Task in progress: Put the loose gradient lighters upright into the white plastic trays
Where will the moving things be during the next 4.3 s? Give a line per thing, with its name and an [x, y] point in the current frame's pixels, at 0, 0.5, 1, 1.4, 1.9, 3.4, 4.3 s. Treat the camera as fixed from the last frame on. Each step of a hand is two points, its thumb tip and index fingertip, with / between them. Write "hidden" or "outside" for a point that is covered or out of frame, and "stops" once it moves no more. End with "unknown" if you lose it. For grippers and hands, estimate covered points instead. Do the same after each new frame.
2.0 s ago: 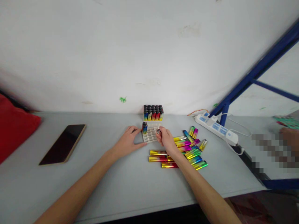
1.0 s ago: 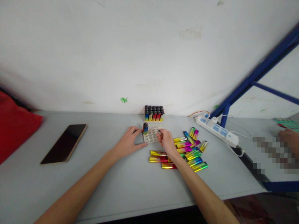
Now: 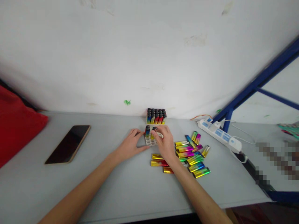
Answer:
red-gold gradient lighter: [169, 170] [169, 170] [169, 170] [169, 170] [175, 162] [158, 135] [149, 136]
right hand: [152, 130]/[153, 128] [148, 134]/[148, 133] [147, 136]/[149, 135] [173, 155]/[171, 156] [177, 166]/[173, 161] [154, 134]/[152, 137] [148, 138]/[150, 138]

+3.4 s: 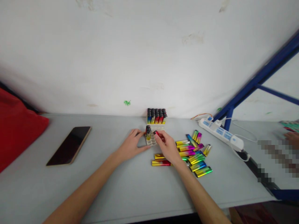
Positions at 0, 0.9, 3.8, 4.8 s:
red-gold gradient lighter: [158, 135] [150, 137] stops
silver-gold gradient lighter: [174, 163] [174, 163] [166, 137] [153, 140]
right hand: [154, 134]/[152, 137] [149, 138]/[150, 138] [164, 129]/[159, 138] [154, 138]/[154, 139]

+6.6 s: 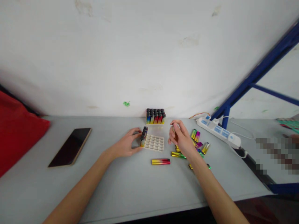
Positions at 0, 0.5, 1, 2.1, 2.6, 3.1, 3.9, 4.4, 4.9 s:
silver-gold gradient lighter: [174, 128] [161, 138] [157, 136] [150, 132] [150, 132] [150, 132] [150, 132] hidden hidden
red-gold gradient lighter: [161, 162] [161, 162] [161, 162] [161, 162] [163, 136] [159, 134] [154, 136] [151, 133] [149, 133]
left hand: [143, 148]/[145, 137] [148, 150]/[145, 135] [148, 150]/[146, 135] [150, 150]/[147, 136] [149, 149]/[146, 135] stops
right hand: [172, 123]/[169, 126] [155, 138]/[161, 146] [155, 133]/[154, 139] [163, 165]/[160, 158] [160, 131]/[160, 136] [155, 130]/[157, 139] [151, 135]/[154, 140] [149, 137]/[151, 137] [185, 136]/[185, 135]

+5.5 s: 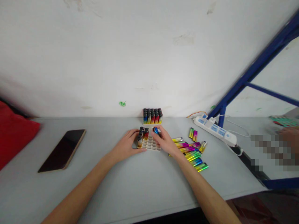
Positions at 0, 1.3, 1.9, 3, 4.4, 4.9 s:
blue-gold gradient lighter: [156, 132] [151, 136] [146, 136] stops
green-gold gradient lighter: [191, 133] [191, 133] [191, 133] [161, 130] [158, 137] [150, 140]
right hand: [150, 132]/[151, 134] [149, 137]/[149, 141] [156, 132]/[157, 135] [157, 128]/[157, 132] [154, 136]/[155, 142] [147, 142]/[147, 143]

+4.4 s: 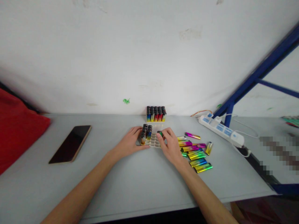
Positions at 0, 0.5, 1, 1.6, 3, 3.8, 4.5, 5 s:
green-gold gradient lighter: [161, 135] [153, 137] [150, 137] [148, 137] [149, 136] [149, 136] [149, 136] hidden
magenta-gold gradient lighter: [193, 136] [193, 136] [193, 136] [193, 136] [165, 135] [162, 136] [151, 141] [148, 139]
right hand: [157, 133]/[158, 140] [150, 139]/[150, 140] [147, 140]/[150, 139] [150, 138]/[154, 142] [158, 133]/[161, 140] [157, 134]/[160, 142] [147, 142]/[149, 142] [149, 141]/[154, 144]

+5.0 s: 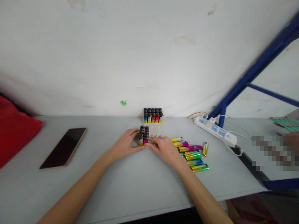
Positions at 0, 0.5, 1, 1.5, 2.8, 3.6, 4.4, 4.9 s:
white plastic tray: [150, 141] [151, 141] [151, 143] [149, 144] [151, 147] [151, 145] [148, 142] [146, 142]
silver-gold gradient lighter: [177, 139] [175, 140] [162, 125] [161, 128] [155, 136] [150, 131] stops
magenta-gold gradient lighter: [181, 144] [181, 144] [181, 144] [181, 144] [181, 144] hidden [178, 130] [156, 139]
left hand: [145, 147]/[144, 135] [145, 148]/[144, 135] [148, 150]/[144, 134] [145, 150]/[143, 134] [145, 153]/[144, 136] [145, 150]/[143, 135] [142, 145]/[141, 133] [143, 146]/[140, 132]
right hand: [146, 143]/[151, 145] [175, 140]/[175, 140] [161, 123]/[164, 128] [155, 127]/[158, 138] [154, 130]/[158, 139] [160, 133]/[159, 131] [174, 128]/[171, 129] [152, 132]/[151, 141]

